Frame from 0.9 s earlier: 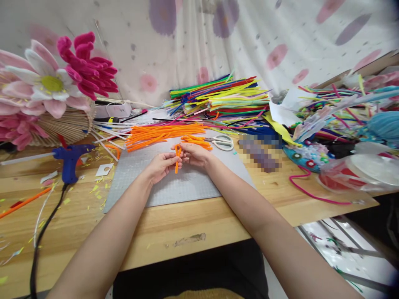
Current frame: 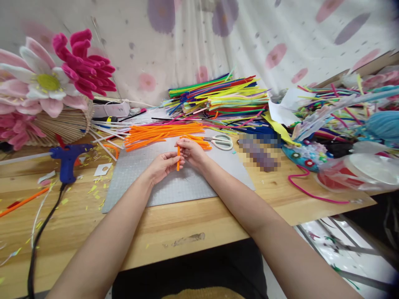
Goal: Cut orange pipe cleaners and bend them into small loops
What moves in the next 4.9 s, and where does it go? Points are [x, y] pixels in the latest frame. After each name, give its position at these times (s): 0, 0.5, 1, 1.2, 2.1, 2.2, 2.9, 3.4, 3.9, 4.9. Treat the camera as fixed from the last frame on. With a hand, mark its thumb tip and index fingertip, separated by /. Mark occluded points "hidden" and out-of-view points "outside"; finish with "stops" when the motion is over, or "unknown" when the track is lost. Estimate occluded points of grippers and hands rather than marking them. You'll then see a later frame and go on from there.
folded orange pipe cleaner: [178, 158] [178, 156] [177, 152] [173, 150] [147, 138] [145, 139] [143, 144] [150, 144] [160, 149] [161, 161]
bunch of short orange pipe cleaner pieces: [201, 145] [201, 145] [201, 145] [193, 145] [161, 147] [159, 147] [164, 149] stops
left hand: [181, 158]/[183, 156] [180, 159]/[182, 157] [182, 158]/[182, 160] [177, 155]/[175, 157] [152, 143]/[153, 146] [150, 143]/[151, 144] [148, 146]/[150, 147] [155, 149]/[150, 147] [161, 153]/[159, 151] [163, 154]/[159, 158]
right hand: [177, 142]/[177, 146] [177, 140]/[177, 144] [179, 135]/[178, 140] [193, 139]/[195, 126] [161, 159]/[157, 144] [157, 159]/[153, 142] [201, 142]/[200, 135] [199, 139]/[198, 137] [170, 151]/[168, 150] [171, 159]/[168, 156]

